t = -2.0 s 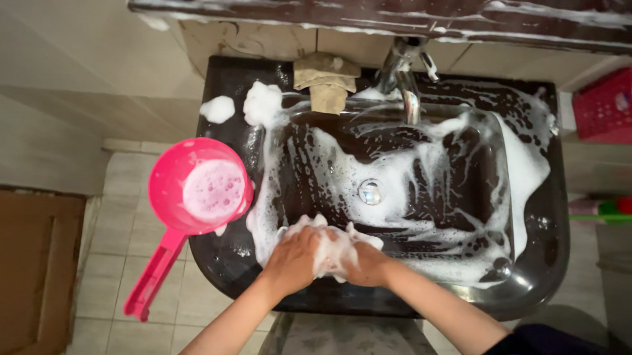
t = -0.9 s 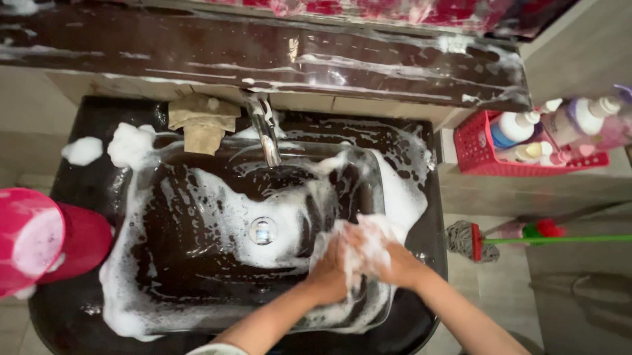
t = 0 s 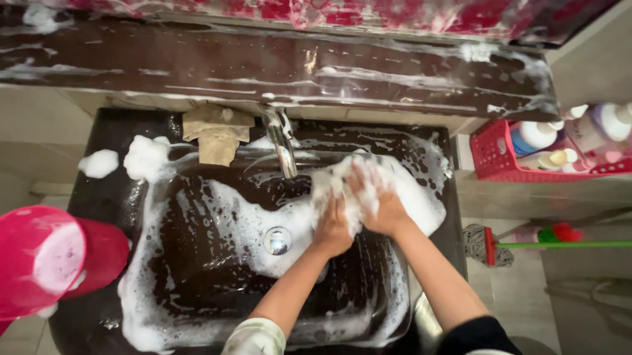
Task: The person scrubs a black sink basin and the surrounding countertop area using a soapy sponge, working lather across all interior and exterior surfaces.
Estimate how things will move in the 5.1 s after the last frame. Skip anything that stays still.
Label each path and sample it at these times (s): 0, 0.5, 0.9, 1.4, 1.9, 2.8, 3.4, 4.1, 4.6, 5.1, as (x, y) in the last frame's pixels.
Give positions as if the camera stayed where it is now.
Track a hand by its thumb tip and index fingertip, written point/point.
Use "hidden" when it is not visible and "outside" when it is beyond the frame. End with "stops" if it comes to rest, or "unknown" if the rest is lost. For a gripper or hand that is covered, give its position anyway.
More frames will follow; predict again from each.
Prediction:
white soapy cloth: (348, 191) (342, 287) (365, 241) (375, 191) (334, 173) (202, 175) (315, 174) (333, 174) (226, 172) (230, 173)
left hand: (345, 229)/(341, 193) (337, 305)/(345, 268) (361, 243)/(358, 216) (389, 222)/(388, 189) (318, 204)/(325, 181) (207, 204)/(188, 181) (307, 200)/(312, 182) (319, 196)/(321, 179) (215, 204)/(209, 182) (224, 200)/(214, 177)
right hand: (370, 209)/(347, 172) (346, 295)/(336, 265) (361, 253)/(375, 220) (369, 218)/(372, 184) (325, 194)/(320, 169) (199, 187)/(195, 166) (318, 193)/(315, 166) (327, 218)/(320, 177) (230, 214)/(217, 180) (237, 199)/(224, 170)

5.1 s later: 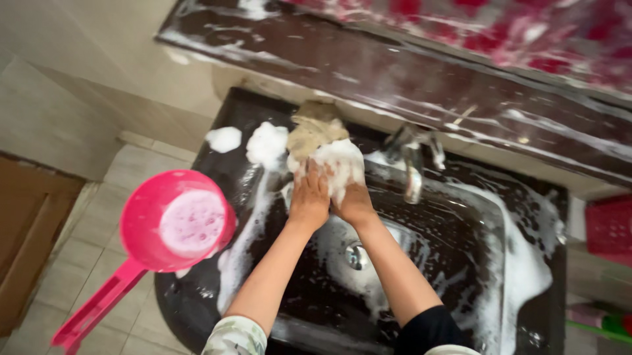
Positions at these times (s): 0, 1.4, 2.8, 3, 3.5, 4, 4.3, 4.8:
white soapy cloth: (334, 170) (422, 205) (411, 212) (430, 220) (415, 293) (416, 328) (433, 333) (433, 285)
left hand: (322, 194)/(320, 169) (396, 219)/(413, 202) (402, 234)/(400, 208) (416, 255)/(421, 219) (414, 331)/(405, 290) (432, 324)/(422, 299) (421, 330)/(412, 299) (423, 275)/(429, 239)
right hand: (331, 196)/(328, 165) (392, 231)/(400, 201) (410, 225)/(409, 201) (427, 241)/(429, 213) (414, 329)/(414, 307) (423, 326)/(421, 300) (431, 323)/(438, 298) (429, 287)/(426, 253)

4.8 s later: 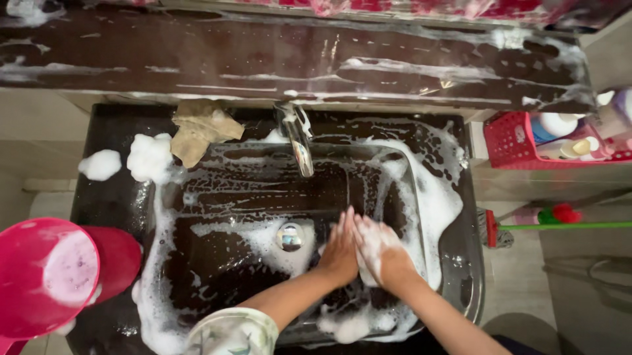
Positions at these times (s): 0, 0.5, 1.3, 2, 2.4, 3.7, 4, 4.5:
white soapy cloth: (368, 251) (356, 196) (368, 306) (370, 200) (364, 214) (227, 205) (215, 257) (227, 210)
left hand: (357, 245)/(355, 208) (346, 202)/(349, 176) (370, 305)/(362, 259) (354, 194)/(354, 188) (342, 215)/(344, 211) (185, 319)/(175, 299) (182, 314)/(176, 295) (186, 312)/(178, 296)
right hand: (366, 254)/(355, 223) (357, 210)/(340, 178) (374, 307)/(364, 275) (372, 204)/(365, 191) (362, 226)/(360, 204) (221, 211)/(229, 196) (205, 268)/(203, 242) (216, 239)/(206, 207)

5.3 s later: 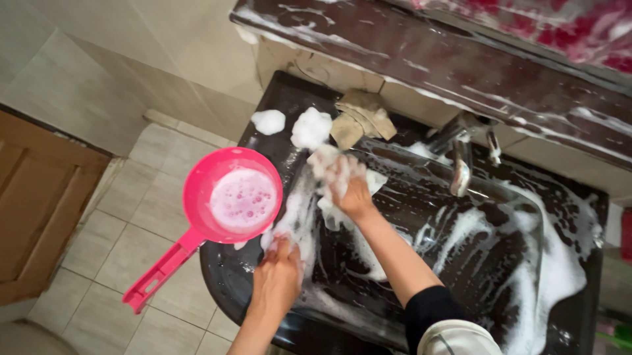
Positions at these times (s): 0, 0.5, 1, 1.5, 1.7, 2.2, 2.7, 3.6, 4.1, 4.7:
white soapy cloth: (342, 183) (399, 189) (456, 212) (398, 183) (424, 195) (463, 213) (382, 186) (447, 231) (371, 195) (434, 185)
right hand: (329, 177)/(326, 161) (389, 175)/(399, 165) (461, 197)/(468, 190) (388, 178)/(388, 164) (417, 187)/(424, 172) (479, 197)/(484, 199) (371, 179)/(371, 163) (420, 246)/(439, 207) (362, 199)/(356, 187) (427, 185)/(429, 172)

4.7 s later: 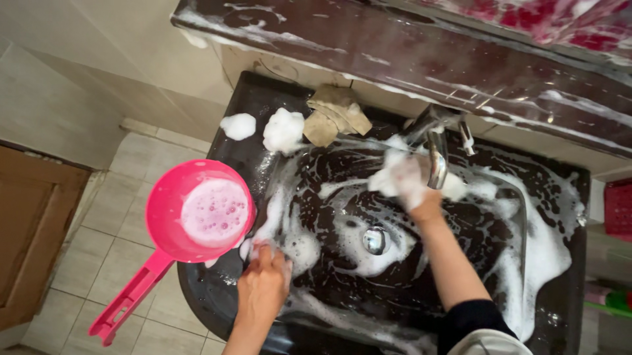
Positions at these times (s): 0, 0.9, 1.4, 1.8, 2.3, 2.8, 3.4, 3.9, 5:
white soapy cloth: (411, 177) (353, 160) (488, 199) (397, 175) (319, 148) (402, 176) (448, 202) (343, 196) (425, 220)
right hand: (404, 178)/(405, 165) (335, 162)/(337, 139) (458, 195)/(471, 176) (378, 176)/(385, 158) (303, 150)/(301, 132) (386, 175)/(389, 152) (428, 187)/(457, 167) (322, 207)/(320, 177) (396, 219)/(402, 193)

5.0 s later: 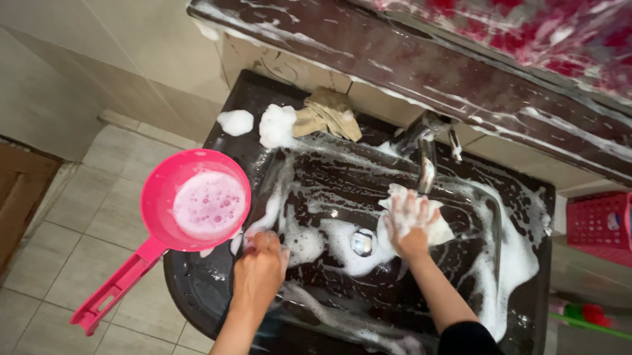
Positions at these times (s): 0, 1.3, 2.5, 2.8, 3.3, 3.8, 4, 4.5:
white soapy cloth: (413, 219) (399, 202) (337, 182) (330, 182) (419, 208) (431, 214) (391, 202) (331, 182)
left hand: (288, 249)/(272, 238) (289, 254)/(276, 248) (293, 256)/(282, 245) (291, 257)/(279, 247) (291, 259)/(278, 254) (290, 256)/(275, 248) (290, 256)/(274, 248) (294, 257)/(281, 250)
right hand: (385, 217)/(393, 192) (388, 205)/(371, 185) (320, 196)/(314, 170) (320, 196)/(310, 171) (436, 218)/(389, 195) (424, 222)/(413, 191) (383, 210)/(369, 181) (329, 189)/(311, 172)

